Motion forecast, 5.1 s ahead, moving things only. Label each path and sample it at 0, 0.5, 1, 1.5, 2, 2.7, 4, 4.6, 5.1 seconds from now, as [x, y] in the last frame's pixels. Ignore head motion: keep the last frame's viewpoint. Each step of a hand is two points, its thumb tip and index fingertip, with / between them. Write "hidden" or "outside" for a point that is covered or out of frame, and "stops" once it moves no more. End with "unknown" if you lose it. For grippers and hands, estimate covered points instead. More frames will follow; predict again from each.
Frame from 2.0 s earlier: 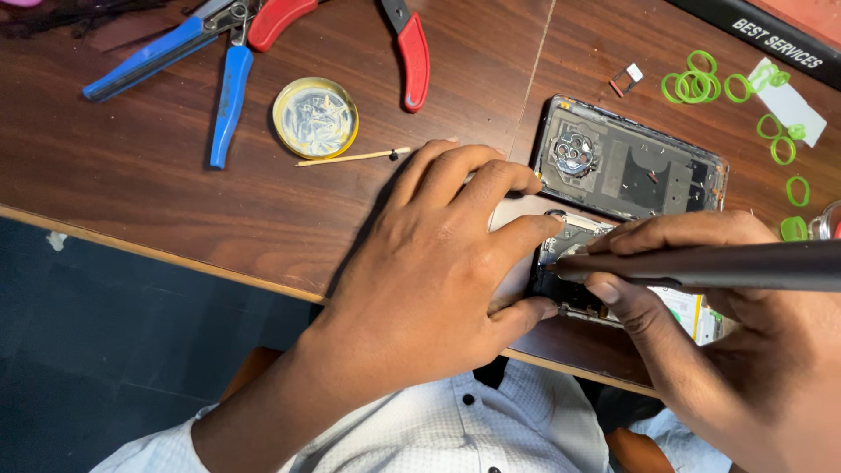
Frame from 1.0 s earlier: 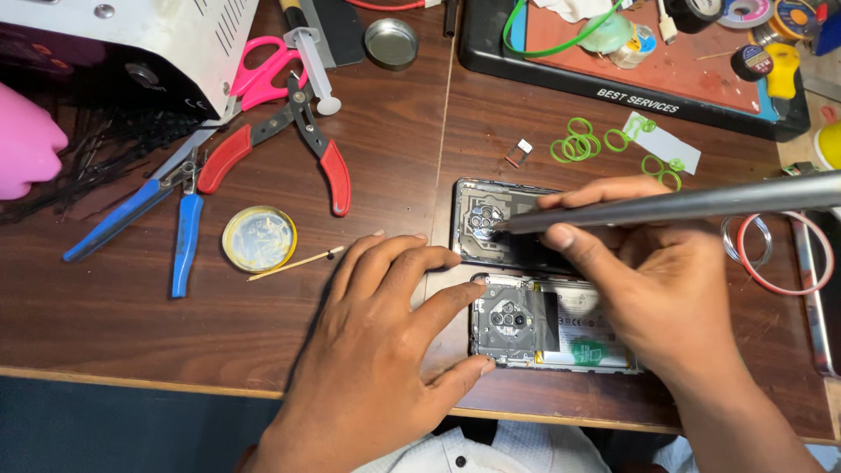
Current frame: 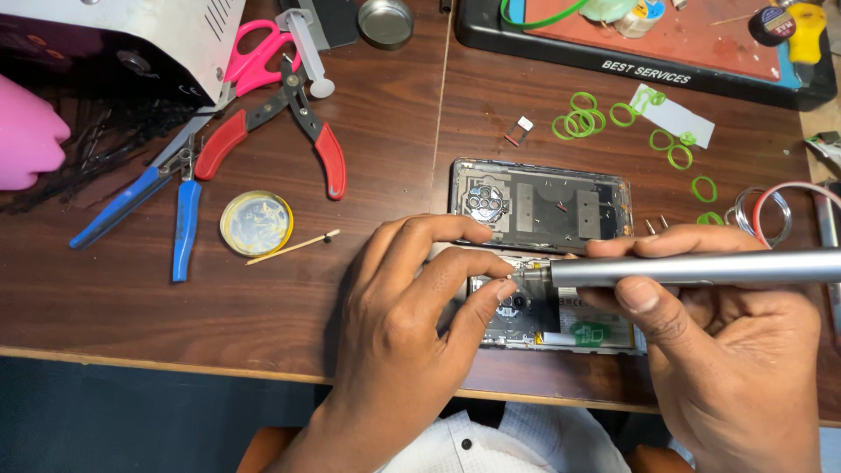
silver electric screwdriver: [696, 269] [694, 277] [686, 284] [702, 275] [685, 257] [675, 209] [713, 206] [723, 190] [729, 164]
left hand: [506, 288]/[497, 269] [503, 294]/[498, 277] [498, 293]/[495, 280] [495, 294]/[483, 263] [509, 319]/[501, 266] [507, 316]/[499, 267] [503, 317]/[497, 267] [491, 299]/[481, 251] [491, 299]/[477, 256]
right hand: [632, 281]/[648, 246] [638, 289]/[652, 258] [623, 292]/[650, 262] [647, 285]/[681, 251] [597, 271]/[617, 236] [568, 267]/[566, 238] [631, 227]/[662, 191] [610, 219]/[632, 189] [605, 192]/[630, 156]

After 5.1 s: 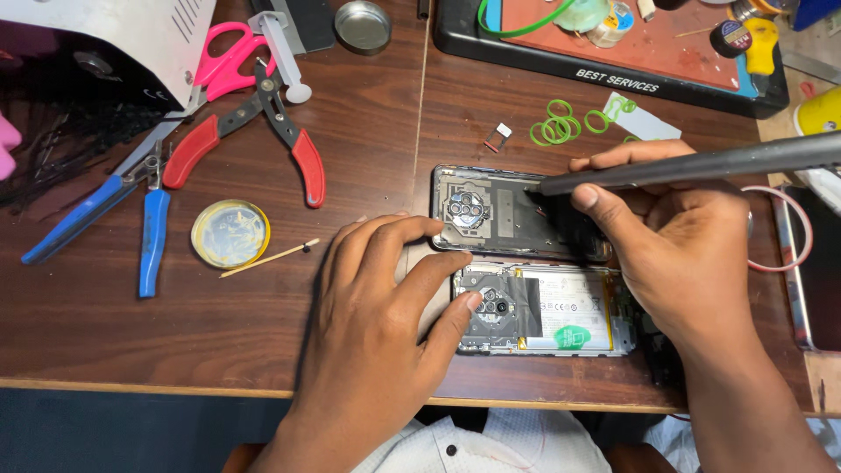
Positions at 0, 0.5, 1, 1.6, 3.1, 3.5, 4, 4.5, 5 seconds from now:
silver electric screwdriver: [696, 167] [686, 176] [697, 172] [732, 181] hidden [751, 275] [736, 262] [718, 251] [638, 235]
left hand: [473, 304]/[459, 260] [456, 286]/[447, 269] [455, 289]/[447, 272] [498, 239]/[499, 228] [498, 251]/[481, 231] [508, 256]/[490, 236] [519, 262]/[501, 244] [463, 258]/[445, 209] [465, 318]/[447, 277]
right hand: [581, 194]/[603, 160] [607, 192]/[632, 164] [592, 191]/[612, 162] [626, 186]/[649, 156] unknown

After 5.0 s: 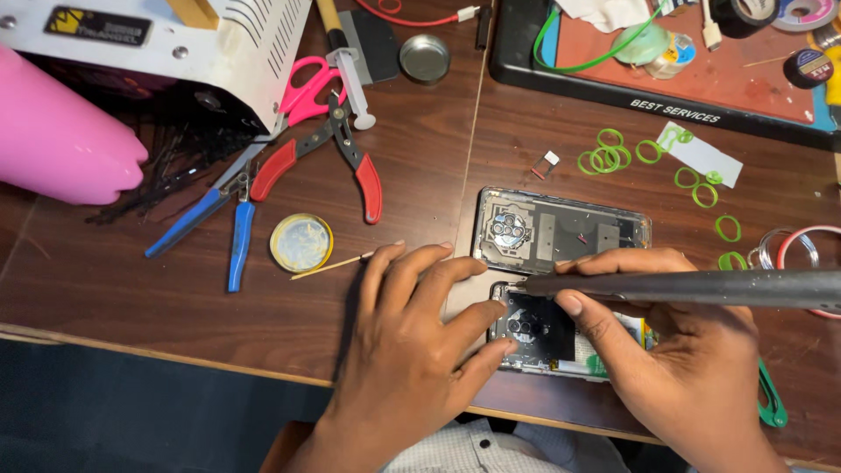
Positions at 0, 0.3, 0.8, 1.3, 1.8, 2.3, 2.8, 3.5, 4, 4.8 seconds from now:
silver electric screwdriver: [696, 286] [684, 285] [685, 288] [679, 265] [680, 255] [675, 254] [771, 256] [787, 258] [797, 246] [802, 316]
left hand: [510, 349]/[494, 308] [509, 351]/[492, 312] [511, 353]/[494, 312] [510, 353]/[493, 314] [513, 355]/[495, 316] [512, 352]/[494, 315] [476, 308]/[470, 270] [482, 310]/[472, 272] [484, 310]/[474, 272] [593, 321]/[583, 298]
right hand: [573, 304]/[588, 267] [572, 305]/[585, 267] [574, 308]/[586, 273] [550, 305]/[550, 284] [546, 301]/[549, 278] [546, 302]/[548, 280] [683, 259]/[706, 234] [645, 265]/[666, 235] [666, 252]/[687, 223] [710, 318]/[720, 284]

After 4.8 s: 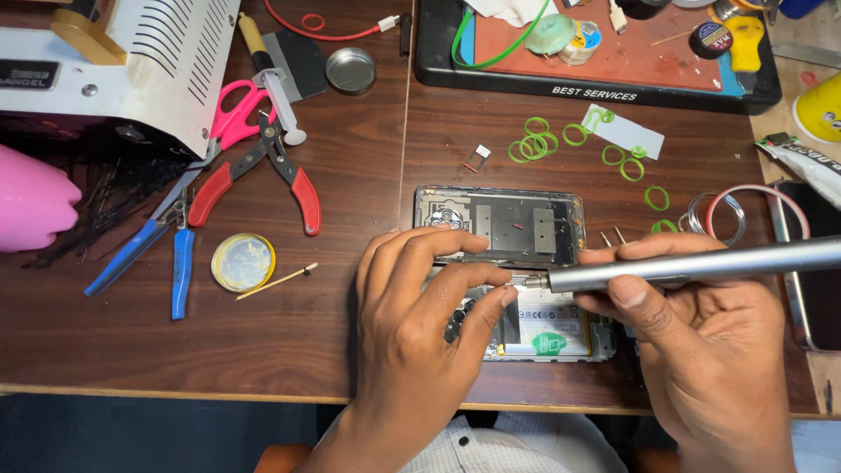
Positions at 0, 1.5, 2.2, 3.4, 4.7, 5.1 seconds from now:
silver electric screwdriver: [696, 265] [664, 332] [659, 316] [652, 312] [635, 360] [631, 367]
left hand: [508, 296]/[496, 274] [445, 330]/[431, 303] [461, 361]/[463, 333] [454, 361]/[444, 263] [452, 366]/[456, 347] [452, 368]/[457, 348]
right hand: [621, 279]/[628, 247] [591, 335]/[607, 307] [612, 320]/[635, 296] [624, 318]/[645, 289] [561, 368]/[565, 343] [543, 379]/[539, 349]

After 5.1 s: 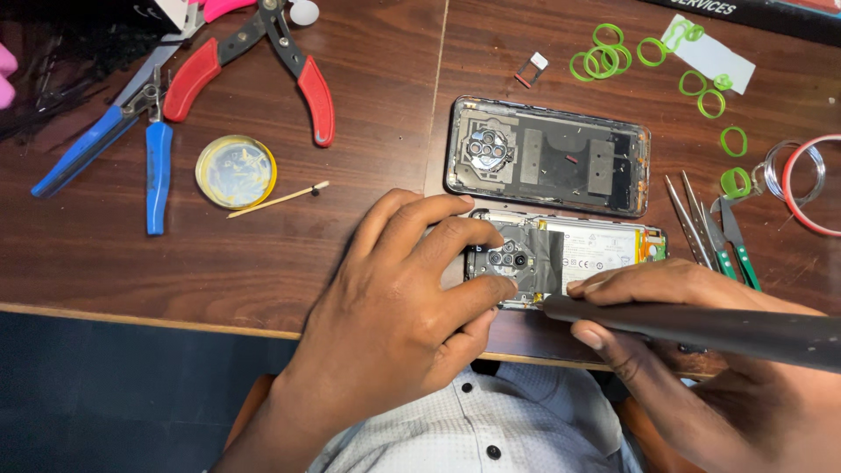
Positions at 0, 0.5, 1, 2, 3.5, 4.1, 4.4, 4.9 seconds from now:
silver electric screwdriver: [710, 328] [700, 314] [700, 300] [808, 250] outside outside outside outside
left hand: [489, 314]/[499, 292] [487, 316]/[498, 293] [489, 315]/[499, 296] [492, 323]/[502, 298] [557, 219]/[557, 187] [647, 249]/[651, 229] [651, 256]/[647, 239] [690, 286]/[682, 251]
right hand: [593, 333]/[594, 301] [595, 332]/[590, 293] [595, 326]/[593, 285] outside/[799, 228] [743, 185]/[732, 162] [806, 227]/[780, 204] [782, 254]/[800, 223] [818, 258]/[805, 231]

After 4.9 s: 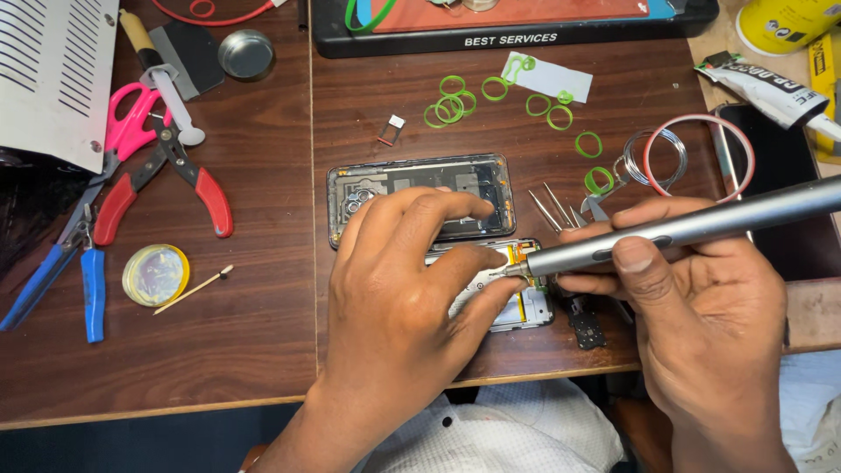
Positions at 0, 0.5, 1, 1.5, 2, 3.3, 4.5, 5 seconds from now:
silver electric screwdriver: [690, 229] [825, 220] [825, 226] [785, 228] [781, 235] [775, 238] hidden [768, 238]
black phone speaker module: [583, 319] [588, 321] [546, 294] [501, 265] [540, 286] [540, 278] hidden hidden
left hand: [514, 288]/[495, 260] [607, 363]/[567, 266] [595, 342]/[596, 294] [524, 271]/[522, 241] [553, 268]/[537, 249] [554, 305]/[537, 259] [560, 325]/[534, 265] [564, 322]/[539, 260]
right hand: [626, 237]/[622, 214] outside/[813, 225] outside/[830, 237] [833, 256]/[797, 241] [839, 245]/[798, 232] [827, 250]/[791, 240] unknown

